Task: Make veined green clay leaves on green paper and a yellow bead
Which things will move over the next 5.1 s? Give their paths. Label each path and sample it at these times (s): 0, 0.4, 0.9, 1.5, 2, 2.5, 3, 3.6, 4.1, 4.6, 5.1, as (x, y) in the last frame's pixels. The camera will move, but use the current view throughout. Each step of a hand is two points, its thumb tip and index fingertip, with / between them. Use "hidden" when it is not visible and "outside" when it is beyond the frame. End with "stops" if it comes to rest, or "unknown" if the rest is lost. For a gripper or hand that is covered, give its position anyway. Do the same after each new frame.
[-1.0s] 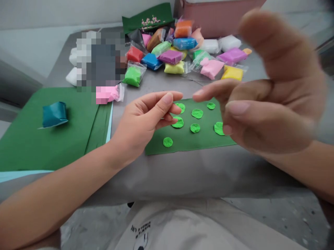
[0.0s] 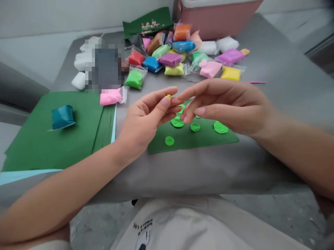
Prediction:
small yellow clay bead: (169, 97) (171, 99) (173, 103) (177, 109) (189, 106) (201, 103) (197, 108) (194, 113) (191, 117) (200, 97) (197, 103)
left hand: (180, 94)/(177, 92) (182, 78)/(178, 84) (180, 68)/(170, 88) (205, 115)/(181, 109) (200, 116)/(190, 97) (188, 111)/(188, 109) (182, 111)/(182, 109) (208, 125)/(185, 112) (200, 116)/(180, 109) (202, 108)/(189, 117) (196, 99)/(184, 111)
right hand: (193, 113)/(183, 104) (194, 93)/(188, 93) (195, 106)/(186, 105) (208, 125)/(207, 96) (186, 125)/(180, 119) (195, 110)/(188, 110) (193, 110)/(192, 111) (185, 125)/(182, 124) (186, 119)/(187, 121) (200, 94)/(194, 97) (193, 108)/(189, 100)

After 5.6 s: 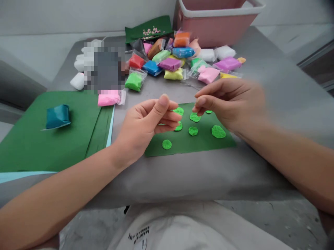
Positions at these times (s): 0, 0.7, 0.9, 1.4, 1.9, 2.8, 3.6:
bag of bright yellow clay: (228, 76) (228, 76) (228, 76) (228, 76) (230, 53) (173, 101) (181, 103)
small yellow clay scrap: hidden hidden hidden hidden hidden (129, 91) (143, 96)
left hand: (182, 92)/(176, 107) (171, 93)/(165, 96) (160, 92)/(166, 91) (143, 77)/(146, 100) (160, 95)/(166, 93) (179, 105)/(140, 94) (181, 112)/(150, 102)
right hand: (190, 95)/(193, 98) (174, 91)/(170, 93) (171, 94)/(168, 97) (237, 68)/(243, 67) (243, 48)/(243, 56) (181, 112)/(191, 112) (174, 118)/(189, 125)

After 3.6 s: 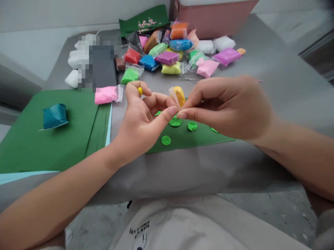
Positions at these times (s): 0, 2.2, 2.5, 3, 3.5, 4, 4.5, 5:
bag of bright yellow clay: (178, 97) (169, 120) (173, 127) (164, 118) (172, 107) (178, 116) (169, 90) (121, 81)
small yellow clay scrap: (140, 91) (200, 115) hidden hidden hidden hidden hidden hidden
left hand: (180, 108)/(148, 97) (182, 130)/(181, 103) (180, 130)/(188, 113) (186, 124)/(177, 91) (187, 107)/(169, 110) (179, 107)/(170, 116) (173, 74)/(156, 91) (118, 74)/(100, 50)
right hand: (172, 113)/(188, 120) (205, 108)/(208, 112) (184, 119)/(184, 127) (175, 130)/(170, 133) (183, 102)/(190, 101) (181, 107)/(188, 100) (183, 80)/(189, 89) (167, 91)/(169, 90)

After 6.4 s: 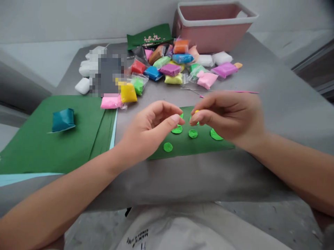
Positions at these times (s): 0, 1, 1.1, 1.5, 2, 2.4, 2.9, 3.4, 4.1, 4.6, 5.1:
small yellow clay bead: (197, 111) (189, 124) (191, 125) (193, 130) (197, 129) (193, 128) (197, 127) (194, 121) (196, 127) hidden hidden
left hand: (182, 116)/(180, 116) (204, 124)/(189, 108) (203, 124)/(189, 107) (204, 128)/(189, 111) (200, 114)/(189, 114) (184, 106)/(191, 116) (193, 105)/(188, 112) (189, 104)/(187, 110) (212, 125)/(187, 109) (204, 118)/(183, 108) (202, 119)/(187, 111)
right hand: (184, 114)/(190, 118) (186, 130)/(179, 131) (187, 129)/(182, 133) (184, 137)/(183, 136) (188, 133)/(190, 133) (190, 133)/(185, 133) (189, 125)/(190, 130) (194, 127)/(183, 130) (186, 127)/(190, 130) (191, 126)/(181, 129) (187, 125)/(188, 131)

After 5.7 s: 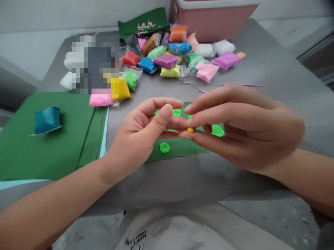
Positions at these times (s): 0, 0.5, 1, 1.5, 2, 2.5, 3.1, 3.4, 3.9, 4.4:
small yellow clay bead: (190, 130) (192, 122) (190, 130) (169, 107) (177, 111) (182, 118) (182, 115) (181, 113) (184, 117) (184, 119)
thin metal wire: (192, 85) (192, 85) (192, 85) (192, 85) (192, 85) (209, 65) (238, 28) hidden hidden hidden
left hand: (190, 99)/(182, 108) (205, 118)/(185, 106) (209, 128)/(184, 106) (170, 98)/(172, 103) (186, 103)/(179, 109) (196, 111)/(185, 114) (191, 111)/(183, 113) (191, 109)/(183, 110) (198, 116)/(189, 113) (197, 116)/(188, 117)
right hand: (185, 128)/(186, 133) (189, 125)/(179, 133) (186, 135)/(185, 127) (221, 69)/(216, 71) (197, 90)/(206, 92) (199, 81)/(206, 83) (204, 56)/(213, 44) unknown

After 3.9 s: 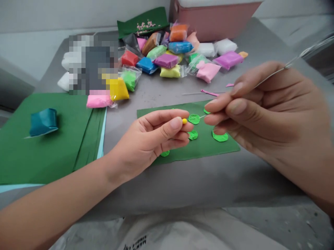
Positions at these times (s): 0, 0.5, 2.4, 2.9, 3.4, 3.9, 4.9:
small yellow clay bead: (185, 121) (185, 123) (192, 129) (195, 130) stops
left hand: (200, 120)/(190, 115) (199, 119)/(190, 120) (206, 123)/(197, 126) (207, 122)/(199, 126) (206, 124)/(198, 126) (207, 126)/(197, 125) (210, 128)/(199, 125)
right hand: (205, 112)/(225, 109) (227, 103)/(242, 93) unknown

